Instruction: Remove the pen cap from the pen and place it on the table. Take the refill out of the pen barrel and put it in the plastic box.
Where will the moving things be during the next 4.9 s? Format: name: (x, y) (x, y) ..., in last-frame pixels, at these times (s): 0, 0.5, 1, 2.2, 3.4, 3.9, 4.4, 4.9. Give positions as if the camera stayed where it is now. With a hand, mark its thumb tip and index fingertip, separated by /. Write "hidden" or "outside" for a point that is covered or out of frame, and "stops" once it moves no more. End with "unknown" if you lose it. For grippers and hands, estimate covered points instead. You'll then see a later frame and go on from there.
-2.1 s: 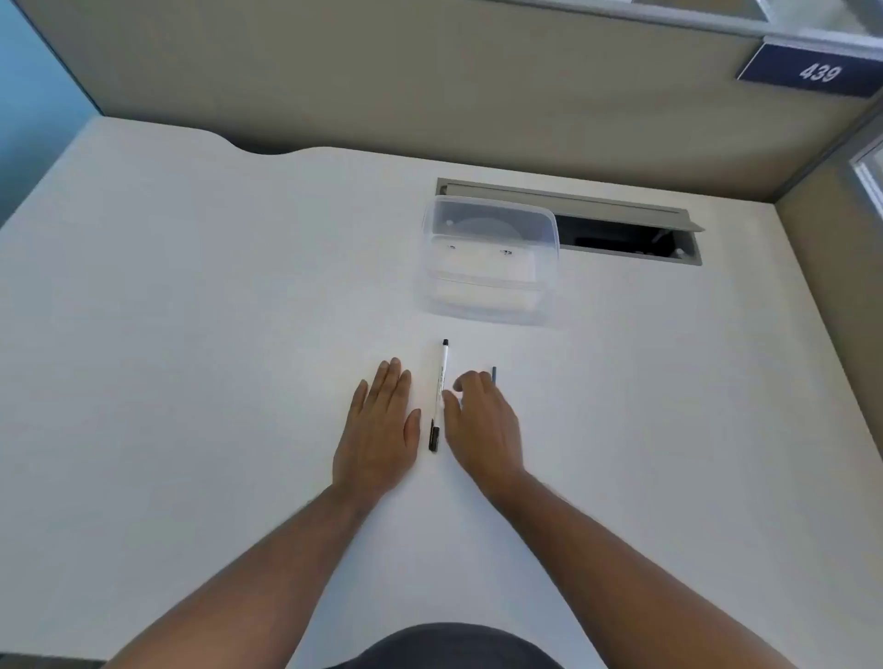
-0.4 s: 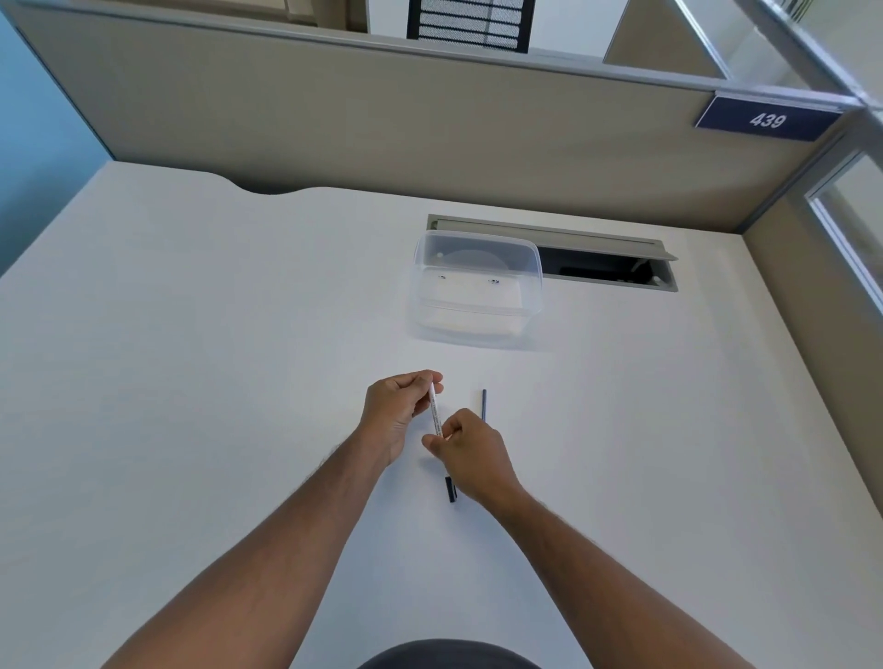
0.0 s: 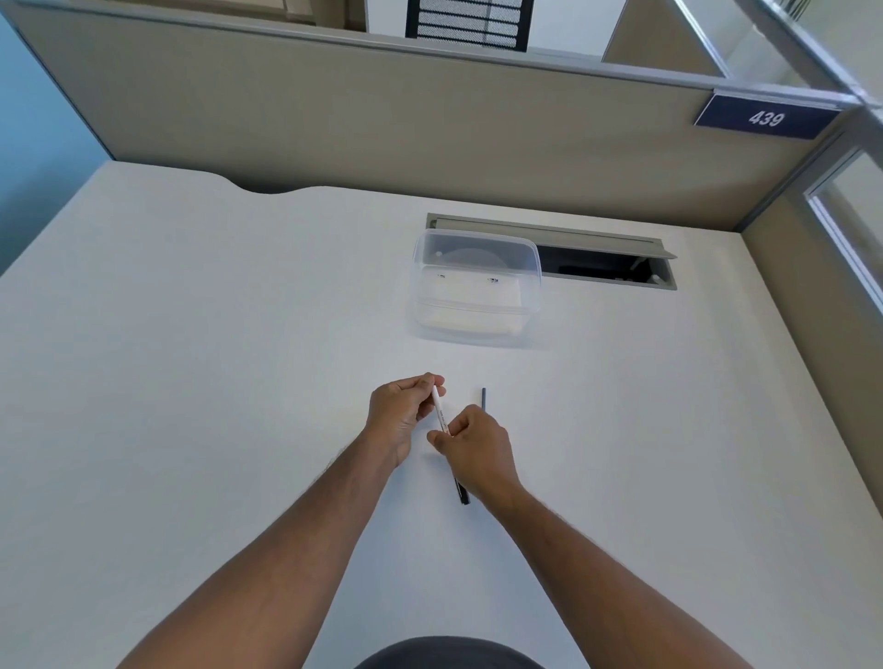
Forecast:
white pen barrel with black end: (447, 440) (452, 465) (463, 429) (477, 380) (434, 416) (424, 406) stops
small black pen cap: hidden (411, 364) hidden (419, 401) stops
thin dark pen refill: hidden hidden hidden hidden hidden (444, 434) (448, 424) (460, 390)
left hand: (430, 383)/(442, 383) (407, 348)/(415, 350) (421, 389)/(420, 392) (385, 424)/(390, 399) stops
right hand: (437, 432)/(454, 437) (442, 453)/(452, 462) (472, 422)/(453, 417) (478, 389)/(467, 386) (426, 418)/(447, 435) (448, 394)/(461, 407) (450, 426)/(461, 435) (472, 406)/(473, 408)

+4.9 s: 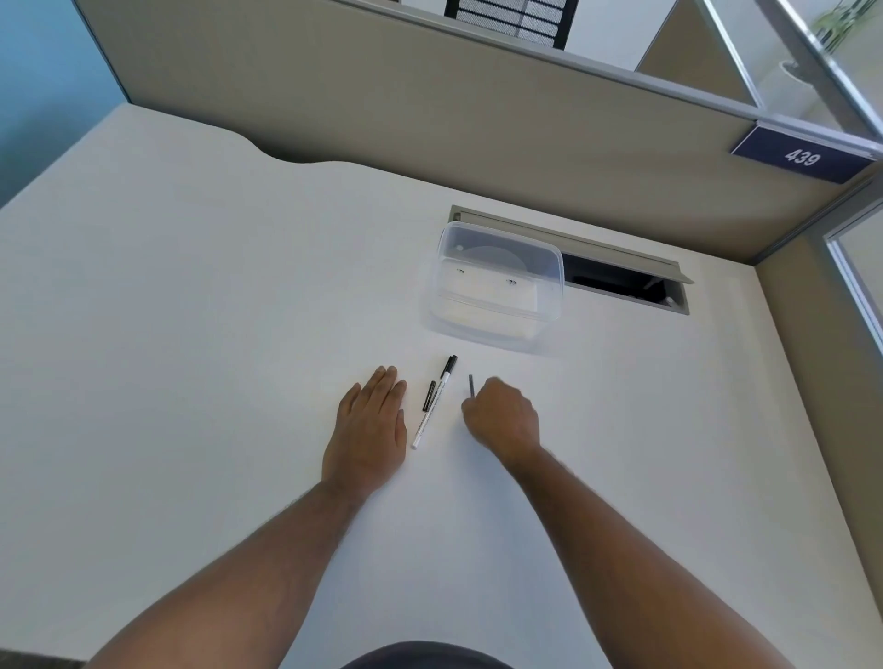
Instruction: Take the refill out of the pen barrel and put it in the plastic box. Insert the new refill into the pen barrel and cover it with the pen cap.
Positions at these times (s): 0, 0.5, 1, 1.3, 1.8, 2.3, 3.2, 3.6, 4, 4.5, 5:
white pen barrel with black end: (435, 401) (435, 401) (435, 401) (435, 401) (433, 402) (455, 415) (448, 436) stops
thin dark pen refill: (472, 389) (501, 282) (498, 283) (494, 300) (486, 327) stops
thin dark pen refill: (503, 411) (503, 411) (503, 411) (503, 411) (503, 411) (503, 411) (503, 411) (503, 411) (499, 409) (493, 406) (496, 377)
left hand: (393, 414)/(397, 391) (393, 413)/(398, 391) (393, 413)/(397, 392) (393, 413)/(397, 391) (392, 414)/(396, 390) (393, 414)/(397, 389) (400, 408)/(418, 389) (450, 442)/(468, 413) (450, 443)/(458, 419) stops
right hand: (482, 406)/(483, 409) (528, 290)/(513, 285) (530, 280)/(517, 268) (499, 310)/(491, 313) (444, 383)/(453, 392) (465, 402)/(460, 406) (451, 446)/(445, 436) (474, 444)/(448, 434) (505, 414)/(494, 394) (504, 413)/(505, 414) (501, 373)/(502, 363)

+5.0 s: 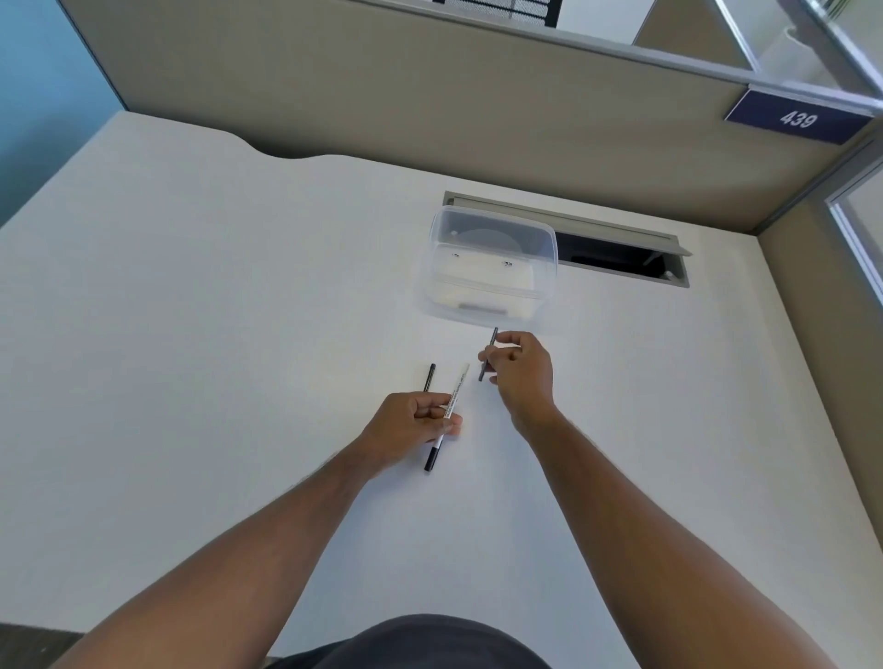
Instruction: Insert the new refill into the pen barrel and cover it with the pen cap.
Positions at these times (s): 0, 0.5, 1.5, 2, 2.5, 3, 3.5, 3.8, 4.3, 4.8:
white pen barrel with black end: (448, 417) (450, 418) (421, 407) (425, 406) (444, 415) stops
small black pen cap: (429, 378) (429, 378) (429, 378) (458, 372) (474, 344) (468, 351) (464, 357) hidden hidden hidden
left hand: (448, 425)/(451, 400) (447, 428)/(453, 405) (424, 409)/(425, 391) (431, 409)/(428, 392) (445, 422)/(447, 399) stops
right hand: (497, 351)/(498, 341) (504, 348)/(508, 321) (441, 374)/(441, 357) (476, 385)/(464, 376) (487, 340)/(483, 331) (476, 349)/(471, 337) (466, 352)/(458, 356) (465, 359)/(456, 363) stops

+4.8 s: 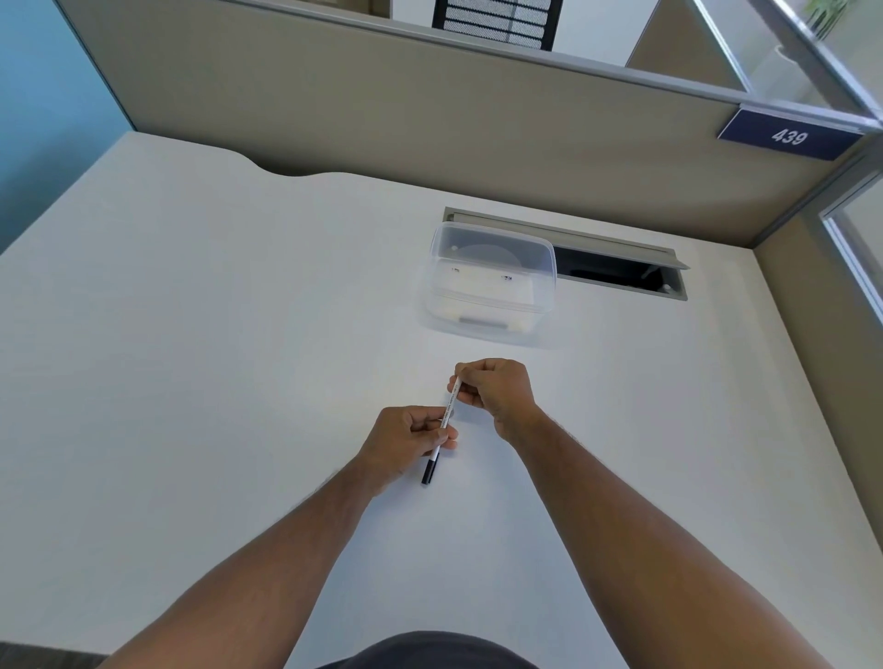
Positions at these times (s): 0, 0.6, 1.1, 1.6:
white pen barrel with black end: (443, 429) (449, 428) (476, 419) (477, 420)
right hand: (461, 374)/(460, 378) (460, 403)/(461, 406) (484, 401)/(489, 403) (491, 393)/(495, 399)

